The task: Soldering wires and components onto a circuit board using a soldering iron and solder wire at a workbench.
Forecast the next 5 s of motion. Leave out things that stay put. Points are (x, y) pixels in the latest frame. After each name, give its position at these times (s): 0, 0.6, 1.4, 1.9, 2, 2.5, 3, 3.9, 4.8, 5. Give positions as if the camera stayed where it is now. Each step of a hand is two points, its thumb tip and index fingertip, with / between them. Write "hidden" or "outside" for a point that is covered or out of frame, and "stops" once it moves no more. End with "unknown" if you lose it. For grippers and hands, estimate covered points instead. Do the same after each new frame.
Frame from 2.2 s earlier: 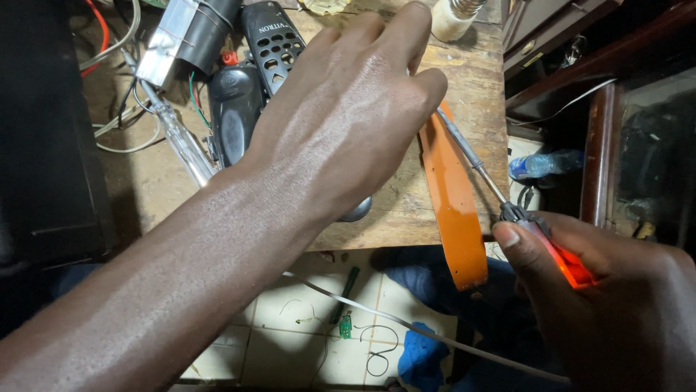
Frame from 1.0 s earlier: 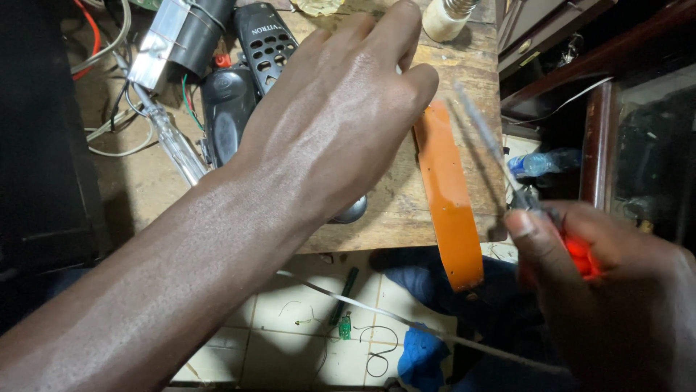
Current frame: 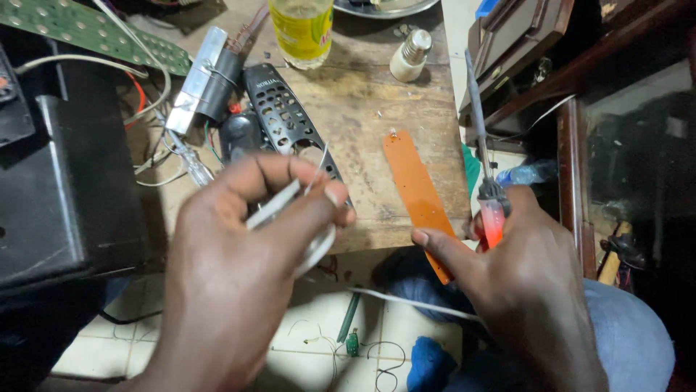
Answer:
soldering iron with glowing red handle: (492, 193) (533, 196) (554, 241) (536, 228) (535, 227) (531, 228) (532, 226) (529, 220) (543, 223) (542, 223)
long orange circuit board: (421, 201) (398, 204) (387, 335) (398, 299) (398, 298) (392, 310) (387, 314) hidden (385, 305) (387, 304)
white spool of solder wire: (291, 226) (232, 209) (328, 264) (332, 274) (332, 274) (332, 277) (334, 284) (338, 291) (332, 277) (334, 279)
left hand: (358, 177)/(336, 176) (303, 175)/(261, 175) (387, 238)/(381, 230) (401, 252)/(395, 242) (404, 252)/(397, 243) (406, 258)/(400, 249) (411, 262)/(415, 248) (419, 270)/(424, 245) (414, 254)/(404, 247) (415, 258)/(408, 250)
right hand: (425, 232)/(478, 221) (436, 274)/(492, 240) (419, 263)/(496, 268) (410, 244)/(477, 259) (416, 247)/(479, 257) (416, 252)/(475, 247) (426, 251)/(478, 248) (428, 271)/(475, 252) (420, 252)/(484, 257) (420, 253)/(482, 252)

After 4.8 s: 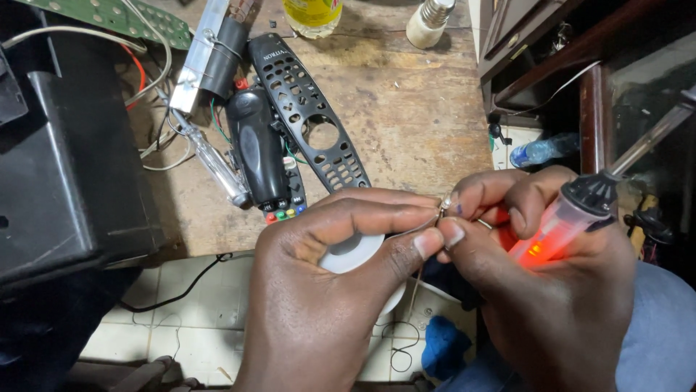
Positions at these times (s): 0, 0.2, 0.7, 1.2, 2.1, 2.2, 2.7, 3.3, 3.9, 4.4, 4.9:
soldering iron with glowing red handle: (592, 194) (589, 194) (582, 189) (609, 171) (574, 164) (567, 168) (565, 176) (572, 177) (559, 177) (553, 176) (550, 156)
long orange circuit board: (416, 287) (418, 286) (422, 283) (426, 281) (407, 302) (405, 298) (435, 249) (399, 302) (393, 305) (401, 306) (401, 300)
white spool of solder wire: (357, 259) (358, 261) (360, 264) (354, 243) (360, 241) (356, 239) (371, 265) (352, 242) (352, 244) (361, 246) (355, 246)
left hand: (446, 233)/(434, 225) (446, 236)/(439, 228) (453, 243)/(449, 226) (430, 211)/(427, 201) (435, 226)/(428, 213) (431, 222)/(428, 212) (410, 219)/(427, 219) (426, 222)/(428, 217) (424, 221)/(419, 222) (418, 230)/(418, 229) (416, 230)/(419, 207)
right hand: (448, 231)/(521, 234) (447, 232)/(519, 228) (452, 238)/(519, 230) (476, 218)/(533, 215) (457, 221)/(520, 213) (452, 221)/(515, 216) (447, 221)/(512, 222) (454, 226)/(516, 229) (446, 230)/(502, 230) (443, 232)/(503, 224) (452, 213)/(506, 205)

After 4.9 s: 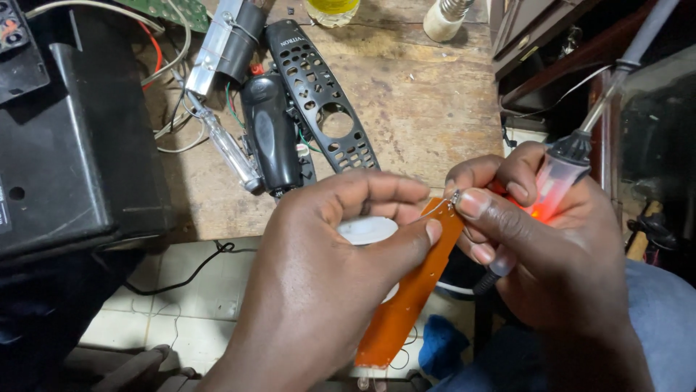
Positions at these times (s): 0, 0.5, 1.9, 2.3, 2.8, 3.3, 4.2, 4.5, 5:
soldering iron with glowing red handle: (570, 150) (567, 153) (514, 104) (511, 97) (615, 170) (509, 201) (494, 206) (488, 206) (485, 206)
long orange circuit board: (413, 290) (411, 287) (449, 176) (442, 174) (445, 186) stops
white spool of solder wire: (367, 235) (368, 233) (345, 139) (374, 114) (382, 109) hidden hidden hidden hidden
left hand: (430, 221)/(432, 199) (446, 216)/(435, 220) (378, 133)/(385, 119) (385, 131)/(389, 81) (408, 123)/(398, 83) (361, 104)/(395, 84) (368, 98)/(421, 65) (376, 95)/(418, 69) (381, 97)/(425, 62)
right hand: (467, 205)/(522, 199) (461, 209)/(520, 206) (447, 135)/(474, 143) (446, 136)/(482, 138) (605, 169)/(546, 197) (512, 216)/(499, 237) (494, 222)/(509, 268) (489, 221)/(515, 270) (487, 223)/(512, 270)

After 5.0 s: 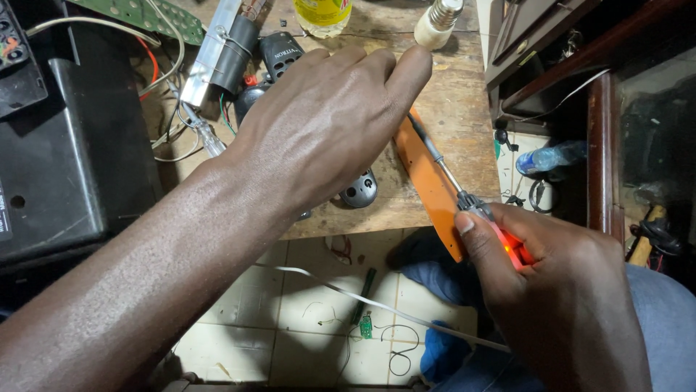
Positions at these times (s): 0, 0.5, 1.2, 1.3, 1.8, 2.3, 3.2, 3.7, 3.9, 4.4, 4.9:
left hand: (363, 96)/(404, 61) (358, 91)/(413, 44) (363, 94)/(407, 60) (355, 91)/(414, 50) (358, 95)/(398, 75) (358, 92)/(401, 71) (368, 96)/(400, 74) (355, 96)/(403, 64) (357, 96)/(402, 68) (359, 94)/(404, 60) (355, 95)/(399, 71)
right hand: (471, 221)/(497, 268) (469, 220)/(491, 262) (469, 221)/(477, 249) (470, 221)/(482, 254) (469, 217)/(480, 258) (469, 219)/(497, 271) (465, 221)/(496, 272) (468, 217)/(499, 268) (465, 220)/(465, 230) (469, 218)/(495, 266) (471, 220)/(482, 251)

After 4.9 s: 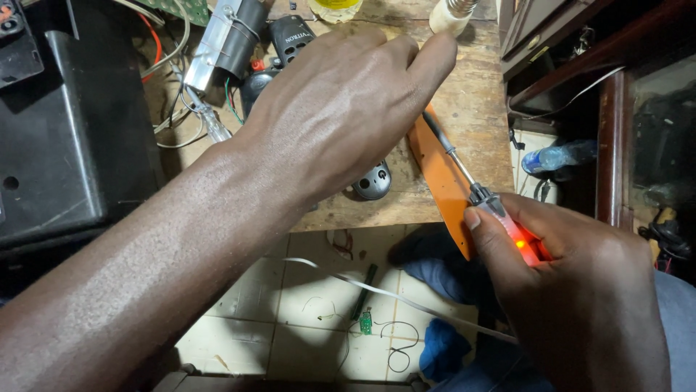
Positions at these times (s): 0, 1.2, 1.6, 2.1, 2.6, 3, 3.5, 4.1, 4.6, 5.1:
soldering iron with glowing red handle: (483, 197) (484, 198) (490, 196) (485, 196) (483, 199) (484, 199) (531, 174) (588, 162) (562, 199) (542, 236)
long orange circuit board: (442, 182) (442, 182) (442, 182) (442, 182) (442, 182) (442, 182) (442, 182) (440, 155) (402, 196) (387, 226)
white spool of solder wire: hidden hidden hidden hidden hidden hidden hidden (279, 141) (260, 193) (289, 214)
left hand: (368, 84)/(417, 59) (364, 80)/(424, 46) (371, 80)/(424, 48) (369, 81)/(429, 41) (373, 83)/(425, 49) (370, 82)/(427, 43) (378, 77)/(430, 34) (329, 99)/(325, 82) (307, 107)/(330, 90) (321, 131)/(358, 143)
right hand: (486, 217)/(496, 250) (487, 216)/(521, 270) (485, 216)/(494, 247) (485, 217)/(504, 254) (483, 218)/(491, 244) (489, 216)/(527, 271) (520, 183)/(521, 226) (478, 227)/(502, 212) (450, 270)/(502, 257) (560, 244)/(488, 262)

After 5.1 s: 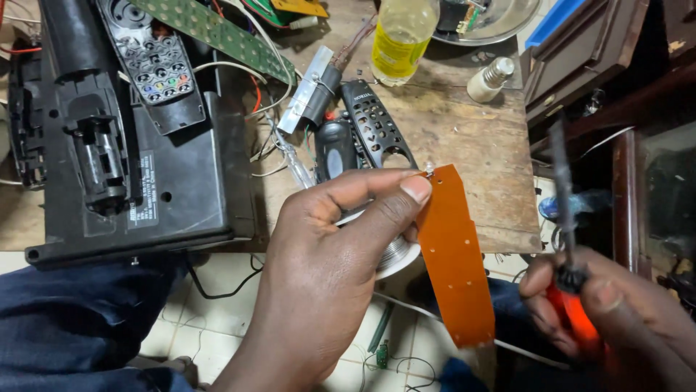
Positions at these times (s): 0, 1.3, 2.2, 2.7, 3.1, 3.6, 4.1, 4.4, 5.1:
soldering iron with glowing red handle: (572, 277) (524, 284) (526, 276) (529, 281) stops
long orange circuit board: (454, 257) (439, 239) (426, 243) (417, 246) (413, 251) (412, 248) (412, 251) (409, 253) (391, 259)
white spool of solder wire: (383, 242) (365, 221) (365, 216) (363, 211) (366, 216) (362, 217) (363, 218) (361, 219) (354, 216)
left hand: (416, 184)/(436, 193) (410, 180)/(412, 167) (416, 178)/(418, 169) (416, 185)/(415, 169) (416, 190)/(425, 180) (416, 194)/(425, 185) (421, 196)/(435, 194) (418, 198)/(429, 189) (412, 200)/(422, 195)
right hand: (589, 283)/(522, 297) (512, 316)/(522, 269) (519, 298)/(501, 277) (521, 305)/(500, 282) (518, 308)/(507, 289) (514, 308)/(504, 303) (515, 307)/(509, 303) (514, 310)/(506, 302) (513, 305)/(513, 272)

